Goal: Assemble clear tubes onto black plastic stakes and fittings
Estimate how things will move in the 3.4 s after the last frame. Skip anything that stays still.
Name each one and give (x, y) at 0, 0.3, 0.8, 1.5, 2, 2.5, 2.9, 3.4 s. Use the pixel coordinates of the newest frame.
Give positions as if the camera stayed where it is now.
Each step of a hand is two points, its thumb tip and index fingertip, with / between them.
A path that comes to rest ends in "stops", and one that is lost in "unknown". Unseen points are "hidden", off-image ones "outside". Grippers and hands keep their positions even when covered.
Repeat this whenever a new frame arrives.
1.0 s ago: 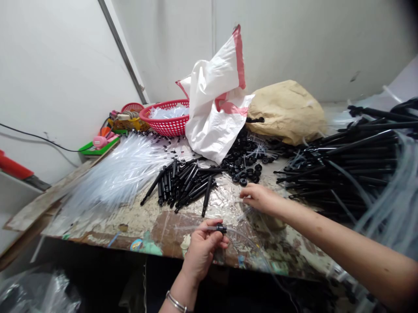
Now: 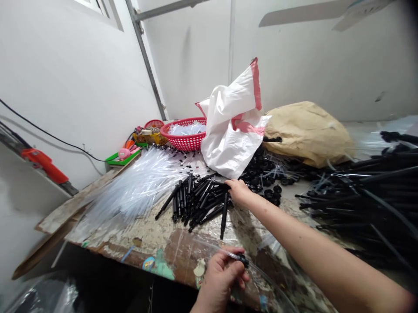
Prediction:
black plastic stake with clear tip: hidden (220, 185) (307, 218) (363, 275) (374, 280) outside (314, 312) (307, 311)
left hand: (241, 261)/(242, 251) (241, 262)/(241, 252) (242, 260)/(241, 250) (251, 267)/(245, 253) (248, 264)/(245, 251) (246, 261)/(243, 248) (246, 251)/(245, 247) (245, 251)/(246, 249)
right hand: (228, 189)/(224, 185) (217, 186)/(218, 183) (280, 187)/(274, 180) (336, 262)/(329, 259) (338, 260)/(331, 257) (342, 262)/(330, 254) (288, 272)/(278, 267) (282, 267)/(276, 263)

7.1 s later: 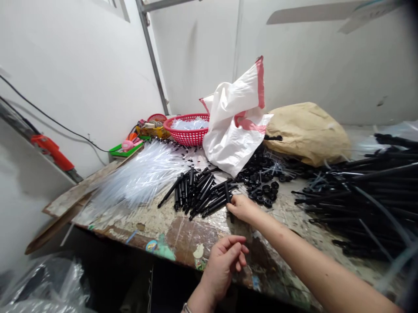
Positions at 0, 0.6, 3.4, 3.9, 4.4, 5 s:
black plastic stake with clear tip: (228, 195) (237, 198) stops
long clear tube: hidden hidden (238, 139) (253, 200) (275, 289) (325, 234)
left hand: (242, 244)/(245, 241) (239, 249)/(248, 256) (237, 247)/(240, 244) (239, 245)/(242, 237) (243, 248)/(244, 243) (238, 242)/(241, 236)
right hand: (230, 204)/(232, 207) (169, 197)/(166, 197) (224, 108)/(226, 115) unknown

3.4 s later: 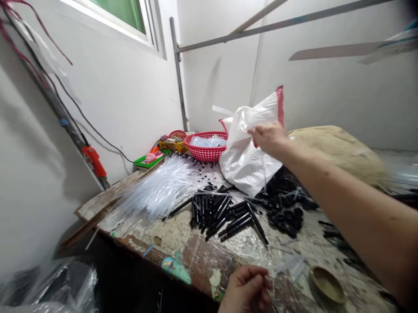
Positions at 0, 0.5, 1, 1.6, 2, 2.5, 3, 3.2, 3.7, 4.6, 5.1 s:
long clear tube: (263, 161) (281, 227) outside (374, 283) (344, 255) (342, 247) (365, 269) (368, 278) (299, 252) (306, 236) (317, 287)
black round fitting: hidden hidden hidden hidden hidden hidden hidden hidden hidden (276, 219) (280, 267)
left hand: (263, 280)/(265, 277) (266, 277)/(267, 269) (270, 282)/(270, 277) (264, 274)/(265, 267) unknown

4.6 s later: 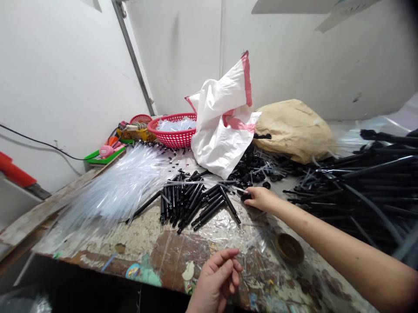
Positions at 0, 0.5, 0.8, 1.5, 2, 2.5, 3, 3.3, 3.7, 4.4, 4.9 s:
long clear tube: (271, 209) (279, 261) (275, 281) (292, 277) (337, 275) (341, 270) (331, 267) (334, 271) (310, 281) (279, 285) (279, 290)
black round fitting: (246, 197) (247, 249) (240, 261) (237, 260) (237, 261) (236, 256) (240, 263) (243, 268) (234, 258) (234, 260) (234, 263)
left hand: (233, 260)/(236, 252) (236, 265)/(238, 244) (239, 266)/(243, 251) (238, 265)/(237, 245) (239, 266)/(235, 244) (236, 260)/(235, 242) (247, 274)/(240, 249) (253, 282)/(245, 254) (235, 262)/(233, 246) (234, 262)/(234, 254) (235, 264)/(236, 255)
right hand: (246, 201)/(244, 197) (251, 256)/(242, 243) (243, 275)/(232, 258) (277, 268)/(260, 251) (318, 266)/(306, 254) (309, 249)/(303, 250) (307, 252)/(301, 248) (308, 255)/(302, 250) (289, 265)/(279, 259) (261, 274)/(252, 270) (259, 278)/(248, 274)

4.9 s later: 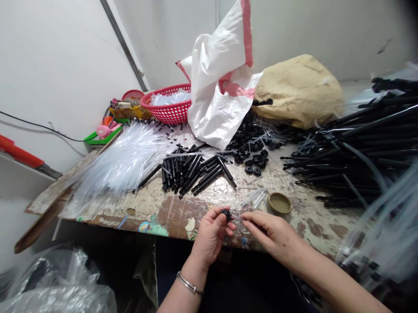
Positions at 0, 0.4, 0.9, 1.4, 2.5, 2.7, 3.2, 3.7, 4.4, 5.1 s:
long clear tube: (263, 230) (265, 232) (264, 238) (262, 246) (240, 233) (237, 230) (264, 257) (265, 265) (264, 265) (255, 265)
black round fitting: (226, 215) (229, 217) (230, 217) (221, 211) (223, 205) (224, 206) (229, 209) (232, 215) (234, 218) (229, 214)
short clear tube: hidden hidden hidden hidden (258, 136) (270, 140) (288, 195) (286, 197) (248, 200) (233, 199)
left hand: (226, 215)/(228, 209) (229, 216)/(231, 211) (231, 216)/(234, 212) (221, 211)/(221, 203) (224, 209)/(226, 200) (227, 209)/(226, 199) (233, 217)/(229, 200) (238, 224)/(236, 205) (240, 229)/(238, 207) (235, 223)/(235, 207)
right hand: (247, 224)/(238, 222) (248, 223)/(240, 223) (243, 224)/(240, 233) (266, 222)/(256, 220) (260, 138)/(259, 141) (276, 143)/(268, 144) (291, 197)/(291, 203) (287, 200)/(286, 204) (244, 214)/(244, 217) (231, 210)/(233, 212)

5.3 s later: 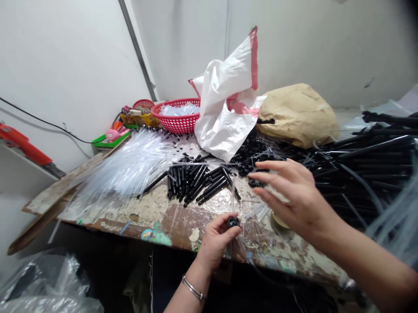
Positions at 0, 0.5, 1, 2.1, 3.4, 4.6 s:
black plastic stake with clear tip: (231, 183) (231, 180) (272, 187) (319, 227) (288, 252) (274, 238)
long clear tube: (253, 268) (248, 258) (267, 256) (296, 275) (282, 268) (286, 276)
short clear tube: (233, 200) (222, 198) (214, 214) (222, 221) (218, 225) (218, 227)
right hand: (255, 190)/(249, 181) (224, 178)/(225, 177) (255, 167)/(251, 167) (306, 221)/(302, 221) (270, 231)/(263, 231) (250, 232)/(251, 234)

